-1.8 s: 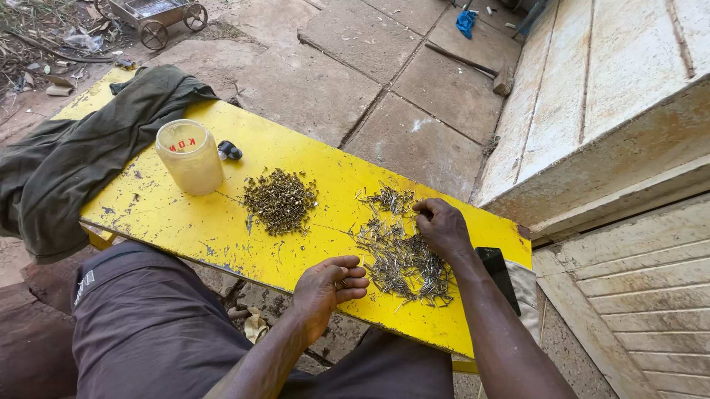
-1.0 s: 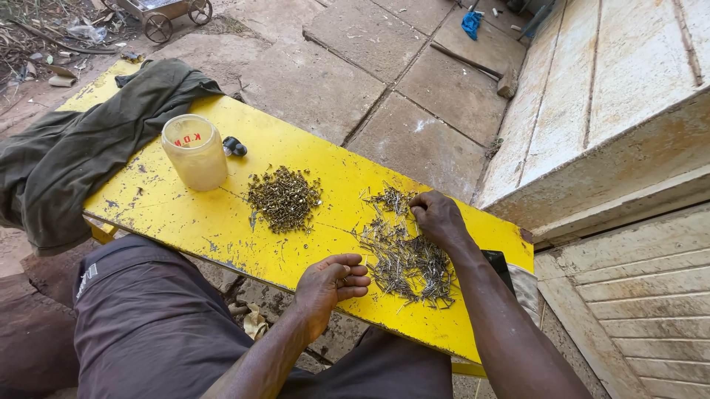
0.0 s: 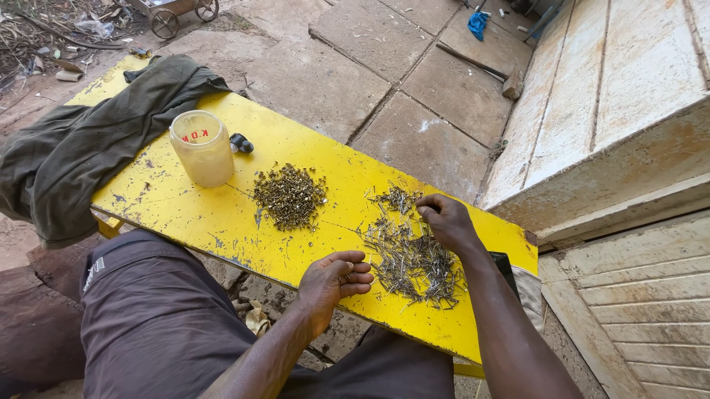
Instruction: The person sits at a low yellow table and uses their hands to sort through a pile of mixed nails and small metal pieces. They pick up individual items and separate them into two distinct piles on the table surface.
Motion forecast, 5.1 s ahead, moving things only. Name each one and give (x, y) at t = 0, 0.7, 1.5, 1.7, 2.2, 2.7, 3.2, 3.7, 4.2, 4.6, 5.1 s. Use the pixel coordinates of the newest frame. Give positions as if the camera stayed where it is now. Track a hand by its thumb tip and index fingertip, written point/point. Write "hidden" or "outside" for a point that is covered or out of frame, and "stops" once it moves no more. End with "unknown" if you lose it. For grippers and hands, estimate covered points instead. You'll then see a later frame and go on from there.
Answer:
left hand: (348, 266)/(363, 256) (338, 255)/(356, 253) (345, 257)/(358, 254) (353, 262)/(370, 261) (344, 265)/(361, 260) (350, 256)/(365, 259) (345, 267)/(360, 261) (344, 269)/(360, 262) (346, 266)/(360, 260) (347, 261)/(361, 259) (348, 259)/(363, 259)
right hand: (421, 209)/(416, 206) (416, 217)/(410, 212) (403, 231)/(400, 225) (358, 274)/(355, 270) (423, 216)/(415, 212) (391, 248)/(389, 237) (432, 236)/(433, 232) (439, 229)/(438, 235) (429, 224)/(428, 218) (430, 219)/(428, 216) (352, 274)/(354, 269)

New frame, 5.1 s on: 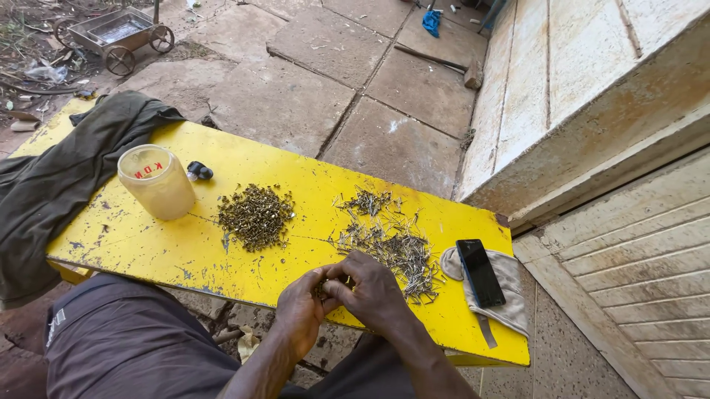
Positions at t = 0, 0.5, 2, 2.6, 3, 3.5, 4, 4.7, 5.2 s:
left hand: (321, 270)/(337, 268) (316, 268)/(334, 265) (240, 197)/(263, 180) (337, 263)/(331, 264) (340, 266)/(334, 264) (341, 267)/(333, 266) stops
right hand: (326, 285)/(328, 280) (416, 212)/(416, 207) (363, 278)/(359, 275) (362, 211)/(362, 197) (363, 243)/(363, 226) (366, 214)/(361, 204) (362, 215)/(359, 215) (367, 216)/(365, 214) (377, 215)/(369, 206)

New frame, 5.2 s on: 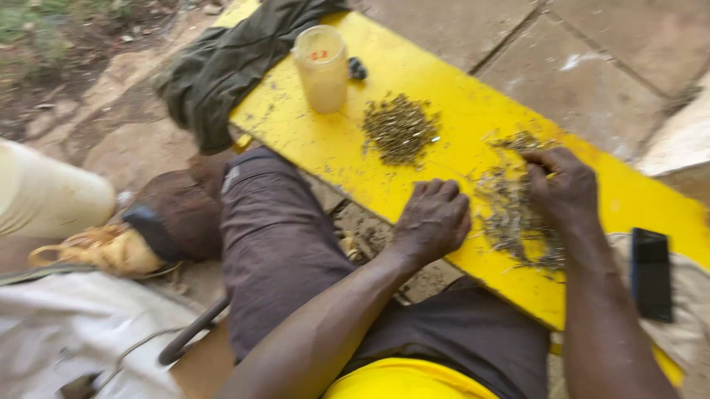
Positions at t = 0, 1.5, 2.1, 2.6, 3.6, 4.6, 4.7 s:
right hand: (533, 168)/(525, 154) (519, 168)/(514, 163) (520, 153)/(510, 147) (473, 155)/(469, 139) (474, 162)/(466, 162) (512, 154)/(504, 153) (518, 160)/(511, 159)

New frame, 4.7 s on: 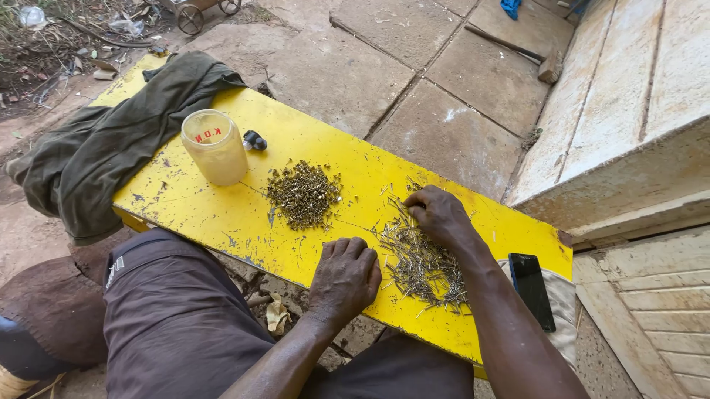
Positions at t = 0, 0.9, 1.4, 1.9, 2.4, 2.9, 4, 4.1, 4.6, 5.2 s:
right hand: (412, 207)/(406, 206) (425, 218)/(422, 217) (417, 223)/(413, 220) (437, 217)/(433, 213) (441, 222)/(430, 215) (454, 217)/(448, 212) (469, 218)/(466, 208) (459, 206)/(450, 200) (424, 235)/(420, 231) (436, 240)/(431, 234)

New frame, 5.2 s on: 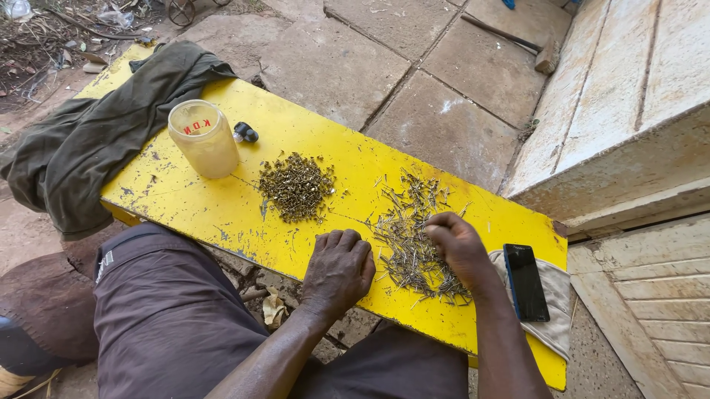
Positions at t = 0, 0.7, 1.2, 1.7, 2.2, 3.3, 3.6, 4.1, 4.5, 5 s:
right hand: (432, 231)/(427, 225) (421, 216)/(416, 211) (434, 194)/(421, 204) (416, 214)/(409, 211) (411, 211)/(410, 210) (419, 224)/(416, 225) (429, 230)/(421, 226) (422, 225)/(419, 226) (428, 225)/(425, 223) (418, 225)/(416, 221)

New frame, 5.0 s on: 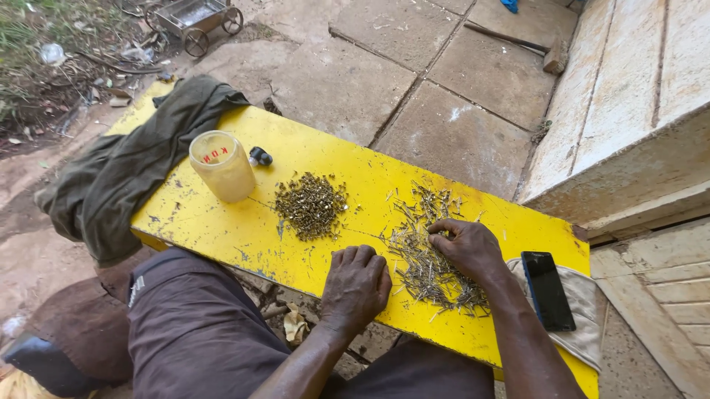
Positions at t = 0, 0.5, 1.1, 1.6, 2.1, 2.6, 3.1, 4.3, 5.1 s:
right hand: (432, 237)/(430, 233) (435, 234)/(433, 233) (355, 217)/(348, 204) (398, 219)/(384, 193) (366, 206)/(355, 199) (429, 186)/(423, 177) (432, 199)/(425, 190) (429, 201)/(416, 197) (347, 205)/(337, 193)

